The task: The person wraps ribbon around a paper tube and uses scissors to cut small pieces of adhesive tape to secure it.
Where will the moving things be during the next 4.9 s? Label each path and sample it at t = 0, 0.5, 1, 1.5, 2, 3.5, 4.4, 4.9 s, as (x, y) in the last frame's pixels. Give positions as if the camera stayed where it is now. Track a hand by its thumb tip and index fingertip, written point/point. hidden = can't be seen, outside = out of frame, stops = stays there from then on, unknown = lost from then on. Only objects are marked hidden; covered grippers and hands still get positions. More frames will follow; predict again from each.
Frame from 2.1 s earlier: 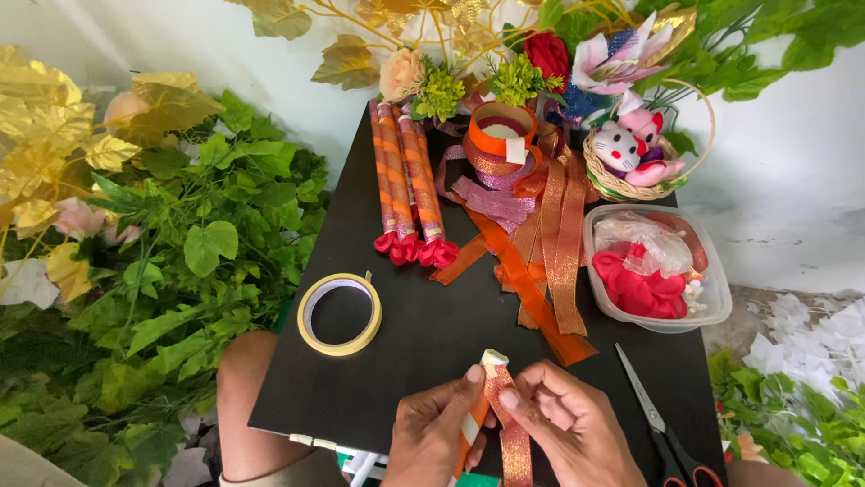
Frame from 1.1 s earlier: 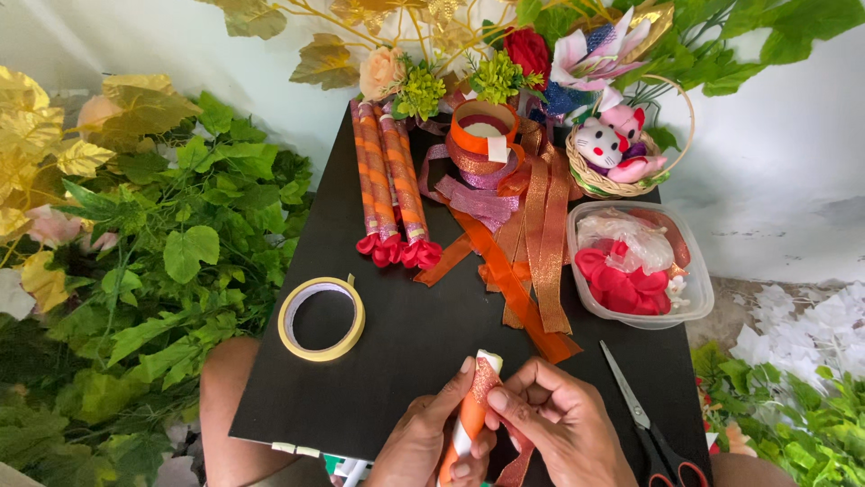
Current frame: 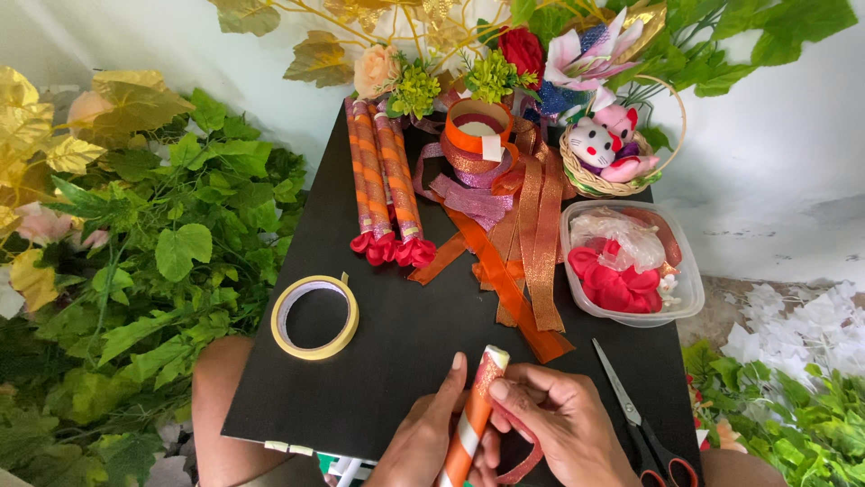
paper tube wrapped in orange ribbon: (472, 419) (469, 405) (469, 399) (471, 400) (475, 400) (475, 395) (474, 399) (479, 408)
copper glitter ribbon strip: (522, 430) (513, 428) (515, 423) (516, 424) (519, 421) (517, 420) (517, 417) (516, 413)
left hand: (462, 351)/(491, 457) (466, 356)/(475, 423) (464, 349)/(475, 417) (470, 345)/(472, 420) (472, 349)/(475, 419) (479, 343)/(474, 418) (471, 345)/(474, 420) (478, 346)/(494, 425)
right hand: (487, 385)/(499, 423) (486, 385)/(500, 411) (487, 377)/(493, 402) (488, 377)/(500, 403) (493, 379)/(506, 399) (494, 375)/(507, 395) (493, 379)/(500, 384) (495, 380)/(486, 395)

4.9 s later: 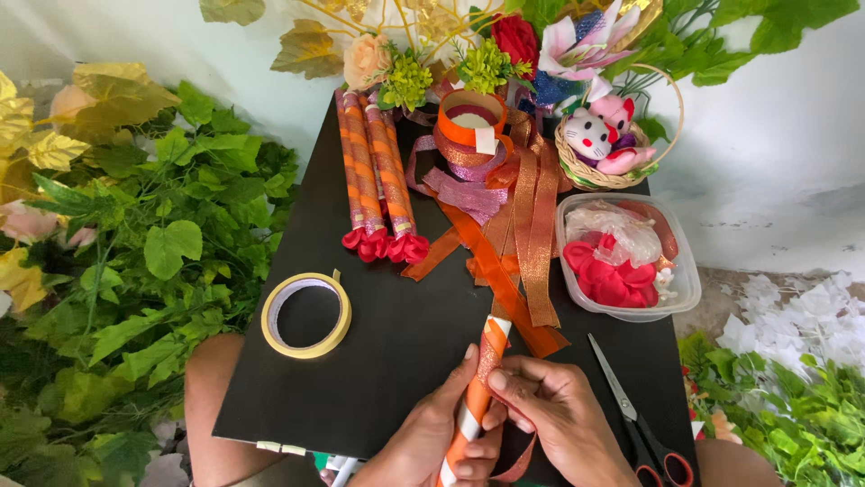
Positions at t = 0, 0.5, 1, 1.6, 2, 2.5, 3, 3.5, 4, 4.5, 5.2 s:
paper tube wrapped in orange ribbon: (473, 406) (475, 394) (468, 395) (470, 393) (478, 400) (471, 392) (472, 391) (476, 390) stops
copper glitter ribbon strip: (511, 410) (511, 404) (511, 406) (508, 402) (507, 394) (500, 394) (502, 392) (499, 388) (502, 391) (495, 386) (494, 382)
left hand: (472, 343)/(488, 423) (477, 346)/(478, 409) (464, 335)/(473, 403) (467, 341)/(472, 410) (475, 339)/(496, 415) (469, 339)/(476, 403) (467, 338)/(476, 403) (470, 343)/(474, 413) (484, 352)/(486, 410) (471, 335)/(472, 403) (474, 338)/(479, 414)
right hand: (490, 377)/(480, 392) (490, 367)/(483, 381) (489, 369)/(496, 390) (489, 374)/(474, 357) (497, 371)/(487, 385) (487, 369)/(500, 393) (490, 370)/(501, 392) (493, 376)/(481, 394) (496, 371)/(486, 379) (490, 370)/(497, 397) (494, 375)/(474, 381)

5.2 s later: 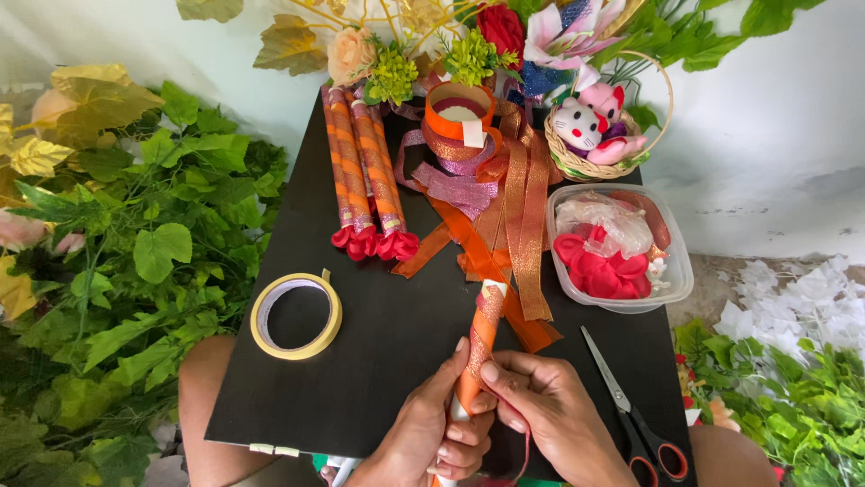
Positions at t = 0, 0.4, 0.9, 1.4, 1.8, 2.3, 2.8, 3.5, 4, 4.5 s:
paper tube wrapped in orange ribbon: (468, 384) (485, 387) (473, 378) (472, 378) (478, 377) (480, 373) (472, 370) (474, 371) (482, 369) (471, 367)
copper glitter ribbon strip: (484, 379) (495, 370) (487, 371) (482, 366) (486, 368) (489, 362) (481, 360) (479, 364) (487, 361) (477, 357)
left hand: (462, 335)/(468, 411) (478, 347)/(503, 426) (464, 339)/(473, 405) (466, 341)/(467, 411) (469, 346)/(476, 419) (474, 349)/(482, 408) (462, 337)/(465, 400) (465, 347)/(471, 419) (472, 350)/(483, 413) (460, 338)/(469, 400)
right hand: (484, 371)/(464, 378) (502, 367)/(483, 365) (488, 367)/(497, 390) (485, 370)/(499, 394) (490, 373)/(471, 373) (488, 366)/(480, 378) (484, 366)/(490, 389) (486, 379)/(465, 379) (487, 373)/(475, 377) (481, 368)/(487, 388)

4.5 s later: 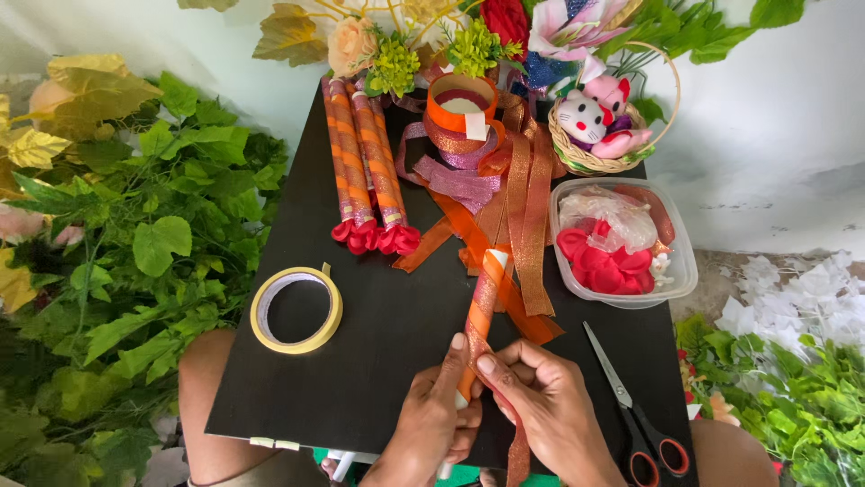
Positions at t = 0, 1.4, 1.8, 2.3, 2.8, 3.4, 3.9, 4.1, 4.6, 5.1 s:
paper tube wrapped in orange ribbon: (472, 361) (486, 351) (475, 345) (479, 344) (482, 347) (479, 340) (482, 335) (483, 335) (492, 344) (483, 339)
left hand: (461, 332)/(469, 395) (472, 345)/(483, 403) (461, 335)/(469, 395) (465, 332)/(471, 395) (467, 340)/(476, 405) (462, 340)/(474, 397) (461, 331)/(475, 392) (464, 330)/(476, 395) (467, 336)/(496, 424) (467, 345)/(472, 403)
right hand: (482, 363)/(487, 382) (490, 361)/(478, 365) (484, 363)/(488, 384) (485, 361)/(493, 384) (489, 365)/(474, 367) (486, 360)/(487, 381) (486, 361)/(490, 375) (486, 363)/(471, 350) (494, 368)/(477, 361) (485, 364)/(481, 378)

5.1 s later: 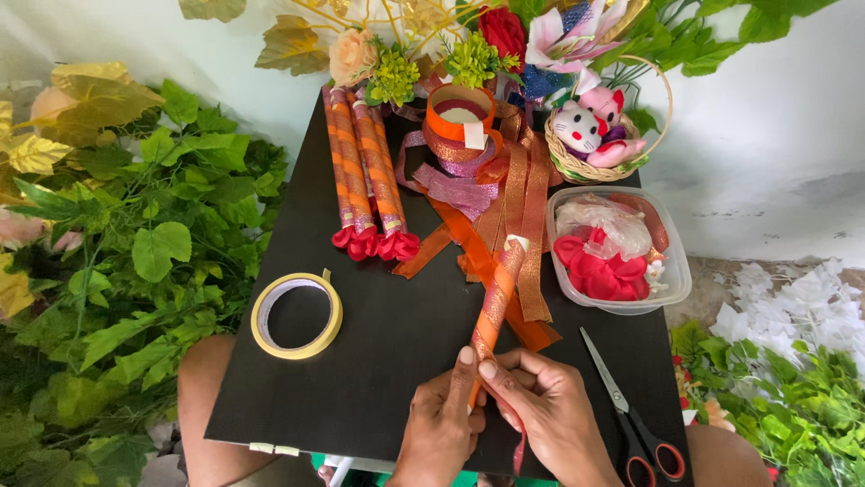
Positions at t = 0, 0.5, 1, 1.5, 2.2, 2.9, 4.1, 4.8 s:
paper tube wrapped in orange ribbon: (482, 344) (484, 338) (488, 337) (491, 331) (485, 325) (487, 323) stops
left hand: (467, 350)/(471, 407) (466, 338)/(475, 402) (467, 339)/(471, 413) (468, 347)/(493, 405) (462, 338)/(475, 404) (462, 333)/(475, 401) (463, 353)/(474, 410) (455, 342)/(475, 409)
right hand: (484, 369)/(480, 383) (488, 366)/(495, 386) (487, 369)/(470, 378) (493, 361)/(480, 370) (488, 364)/(494, 386) stops

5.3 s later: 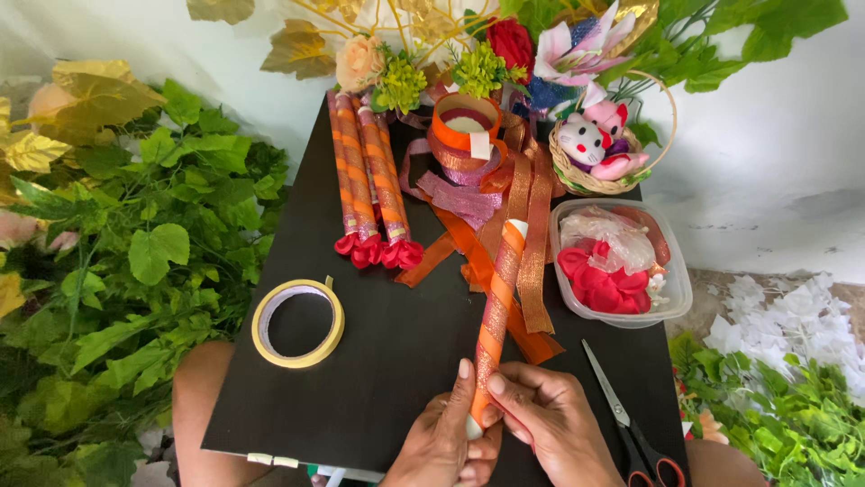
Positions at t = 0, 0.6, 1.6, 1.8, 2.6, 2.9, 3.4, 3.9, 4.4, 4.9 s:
paper tube wrapped in orange ribbon: (492, 331) (477, 339) (449, 342) (447, 340) (434, 346) (431, 348) stops
copper glitter ribbon strip: (488, 352) (477, 341) (449, 342) (447, 340) (437, 348) (432, 348) (432, 350) stops
left hand: (462, 353)/(479, 426) (499, 355)/(460, 376) (468, 348)/(457, 377) (465, 347)/(461, 370) (465, 351)/(468, 379) (465, 354)/(468, 379) (461, 352)/(470, 379) (462, 351)/(474, 381) (462, 357)/(472, 378) (465, 351)/(477, 372)
right hand: (491, 381)/(476, 392) (476, 395)/(473, 405) (480, 392)/(487, 410) (481, 389)/(483, 399) (484, 395)/(490, 397) (487, 390)/(487, 395) (492, 390)/(487, 390) (493, 389)/(493, 396) (494, 388)/(500, 403) (495, 390)/(504, 399)

